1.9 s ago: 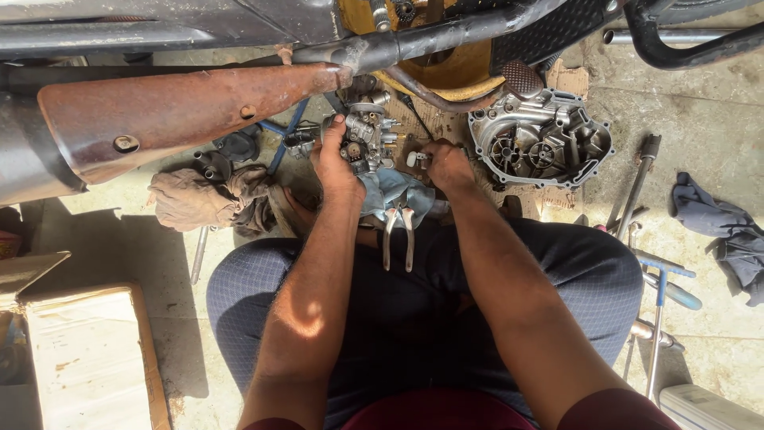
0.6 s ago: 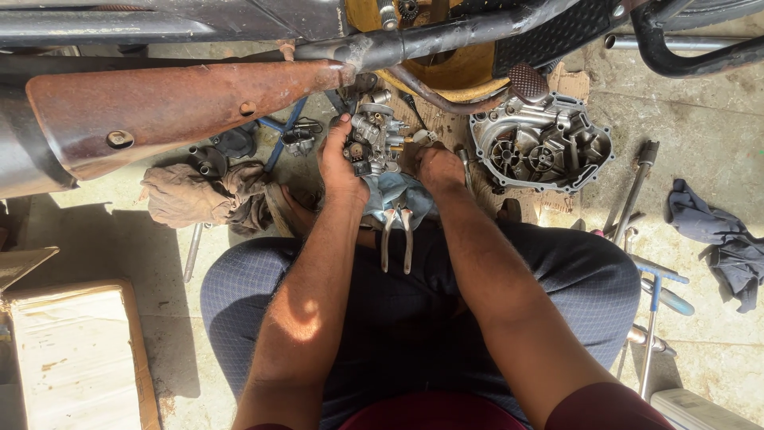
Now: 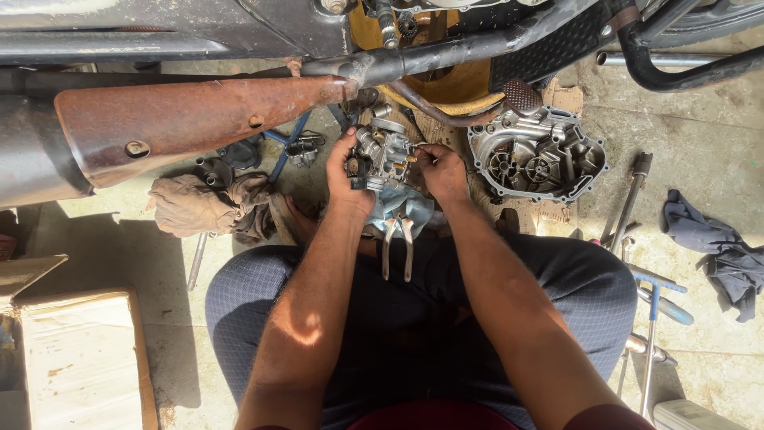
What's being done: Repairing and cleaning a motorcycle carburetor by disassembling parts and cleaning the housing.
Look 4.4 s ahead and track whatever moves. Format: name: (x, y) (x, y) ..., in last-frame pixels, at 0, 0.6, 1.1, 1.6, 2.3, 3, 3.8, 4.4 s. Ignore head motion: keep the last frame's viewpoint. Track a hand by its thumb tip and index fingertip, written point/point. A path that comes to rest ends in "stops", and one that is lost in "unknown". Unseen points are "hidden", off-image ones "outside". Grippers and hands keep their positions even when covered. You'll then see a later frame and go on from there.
silver carburetor body: (382, 152) (377, 152) (367, 156) (386, 157) (403, 169) (406, 179) (393, 161) (400, 166)
pliers with pale red handles: (398, 239) (398, 239) (386, 240) (457, 242) (473, 256) (467, 263) (482, 242) (438, 286)
brass main jet tube: (411, 159) hidden hidden hidden hidden hidden (427, 188) (432, 192)
left hand: (349, 133)/(362, 130) (345, 135)/(360, 131) (334, 138)/(354, 130) (349, 133)/(374, 111) (394, 159)/(405, 121) (402, 170)/(419, 132) (390, 144)/(386, 129) (383, 143)/(395, 132)
right hand: (417, 153)/(418, 151) (509, 219)/(512, 216) (374, 257)/(398, 249) (478, 279)/(453, 260) (504, 314)/(472, 272) (483, 330)/(464, 260) (508, 282)/(526, 235) (443, 307)/(453, 273)

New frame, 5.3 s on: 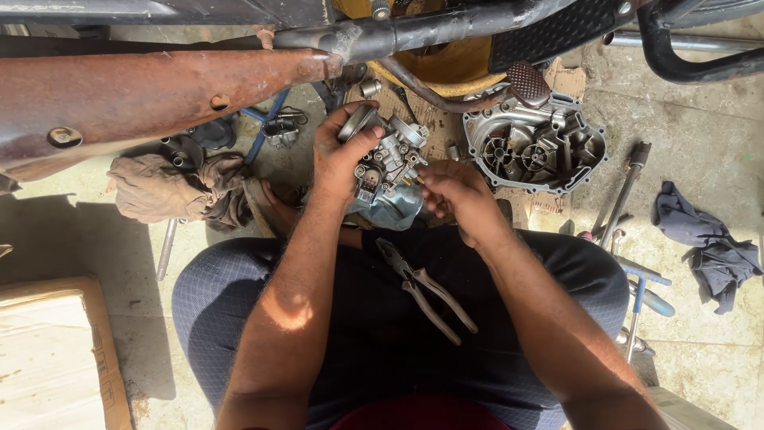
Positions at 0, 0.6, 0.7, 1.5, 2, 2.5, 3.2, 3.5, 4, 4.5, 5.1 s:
silver carburetor body: (384, 148) (385, 147) (385, 147) (382, 145) (380, 140) (359, 136) (361, 145) (351, 148) (342, 136) (362, 144) (382, 168)
brass main jet tube: (415, 178) (415, 175) (413, 175) (408, 173) (408, 160) hidden hidden hidden hidden hidden hidden
left hand: (377, 134)/(376, 108) (374, 131)/(372, 107) (373, 130)/(371, 106) (373, 127)/(366, 105) (361, 117)/(355, 103) (331, 116)/(335, 109) (326, 116)/(349, 111) (316, 124)/(333, 112) (322, 114)/(341, 102) (363, 124)/(353, 117) (396, 136)/(374, 106)
right hand: (425, 185)/(428, 171) (427, 167)/(413, 187) (419, 173)/(414, 186) (424, 160)/(414, 183) (417, 168)/(426, 166) (414, 170)/(424, 161) (412, 291)/(419, 280) (523, 298)/(531, 297) (586, 293)/(603, 290) (560, 299)/(557, 293) (539, 238)/(558, 237)

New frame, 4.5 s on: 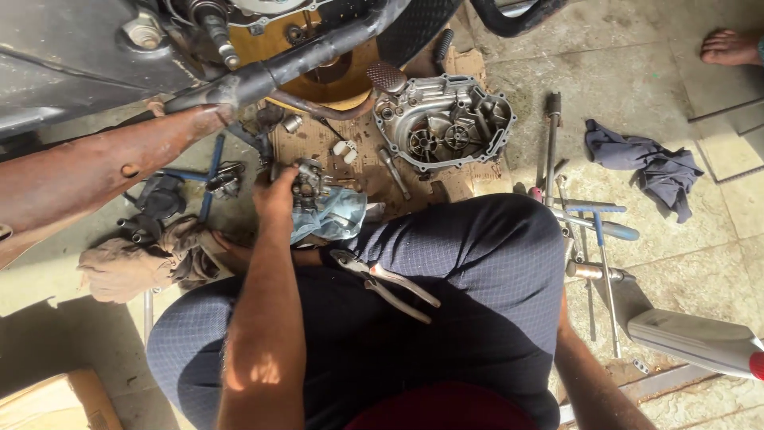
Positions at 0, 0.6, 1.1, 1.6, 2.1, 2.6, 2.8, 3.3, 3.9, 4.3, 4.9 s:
silver carburetor body: (306, 184) (320, 200) (320, 173) (320, 173) (320, 173) (320, 173) (320, 173) (320, 173) (320, 173) (335, 169) (327, 185)
long screwdriver with black and magenta handle: hidden (430, 216) (390, 199) (407, 182) (541, 137) (462, 165) (460, 169) (456, 175) (481, 150) (530, 159) (432, 244)
left hand: (293, 167)/(286, 163) (312, 170)/(291, 150) (342, 224)/(348, 208) (358, 228)/(368, 203) (354, 212)/(361, 184) (377, 212)/(380, 190) (383, 221)/(386, 195) (402, 230)/(405, 204) (408, 238)/(413, 176) (358, 178)/(303, 143) (341, 205)/(313, 157)
right hand: (533, 270)/(532, 265) (455, 221)/(477, 215) (359, 217)/(368, 201) (368, 222)/(386, 196) (603, 121)/(553, 157) (582, 115)/(536, 161) (559, 109)/(520, 155) (522, 102)/(502, 151) (432, 214)/(415, 200) (498, 228)/(486, 213) (479, 290)/(472, 249)

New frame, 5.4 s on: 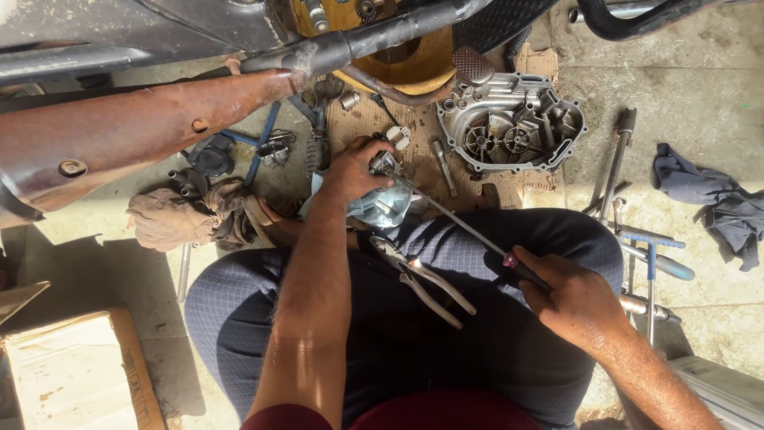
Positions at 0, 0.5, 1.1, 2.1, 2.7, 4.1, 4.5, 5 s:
long screwdriver with black and magenta handle: (480, 236) (472, 235) (474, 230) (483, 219) (499, 211) (501, 215) (510, 206) (513, 194)
left hand: (390, 188)/(390, 152) (391, 188)/(390, 152) (394, 187)/(391, 151) (398, 186)/(395, 151) (402, 180)/(398, 147) (402, 188)/(401, 154) (401, 187)/(401, 147) (405, 181)/(401, 142)
right hand: (522, 289)/(516, 247) (521, 284)/(512, 252) (526, 281)/(508, 248) (535, 255)/(536, 230) (540, 234)/(540, 230) (538, 243)/(535, 214) (580, 219)/(577, 222) (567, 216)/(574, 203)

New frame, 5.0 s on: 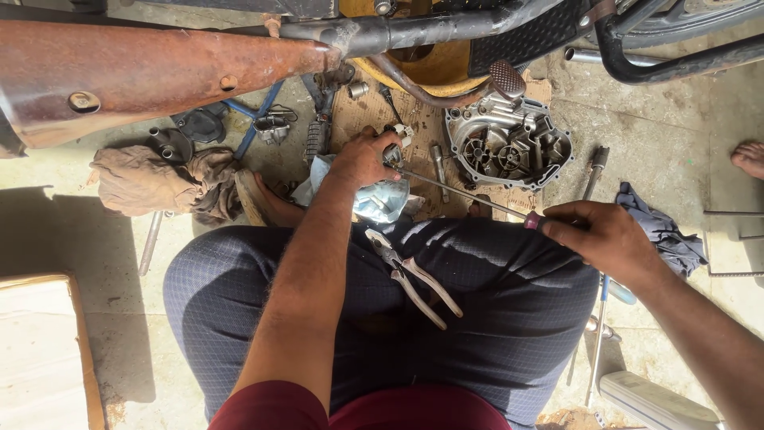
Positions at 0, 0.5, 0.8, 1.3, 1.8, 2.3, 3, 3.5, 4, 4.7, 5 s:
long screwdriver with black and magenta handle: (501, 208) (500, 197) (501, 180) (507, 173) (510, 172) (520, 163) (520, 166) (520, 168) (519, 166) (520, 162) (492, 172)
left hand: (397, 182)/(399, 144) (399, 176)/(397, 141) (399, 175)/(395, 139) (400, 168)/(393, 133) stops
right hand: (549, 233)/(553, 223) (553, 227)/(557, 215) (549, 207)/(536, 170) (577, 169)/(555, 164) (568, 169)/(558, 151) (539, 164)/(548, 169) (530, 165)/(531, 163) (518, 164)/(521, 166) (509, 167)/(505, 155) (497, 161)/(502, 161) (494, 169)/(494, 165)

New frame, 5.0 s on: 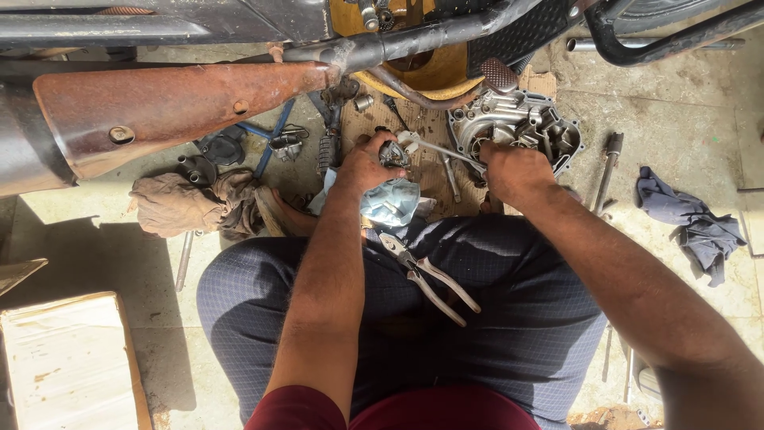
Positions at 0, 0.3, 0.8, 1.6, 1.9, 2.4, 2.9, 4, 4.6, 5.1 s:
silver carburetor body: (392, 155) (392, 155) (389, 157) (380, 158) (376, 151) (378, 144) (374, 147) (388, 148) (388, 148) (385, 140)
tiny brass pilot jet: hidden hidden hidden hidden (412, 149) (507, 145) hidden hidden hidden hidden
left hand: (405, 174)/(394, 141) (403, 178)/(393, 142) (396, 186)/(389, 138) (391, 185)/(379, 138) (391, 176)/(374, 134) (396, 163)/(365, 121) (394, 169)/(360, 123) (408, 175)/(377, 123) (407, 173)/(373, 122) (405, 163)/(368, 111)
right hand: (497, 168)/(497, 164) (491, 191)/(499, 187) (450, 161)/(456, 162) (397, 158)/(401, 155) (426, 143)/(422, 136) (513, 152)/(516, 146) (529, 343)/(528, 341) (511, 292)/(524, 292) (496, 162)/(500, 159) (423, 117)/(392, 113)

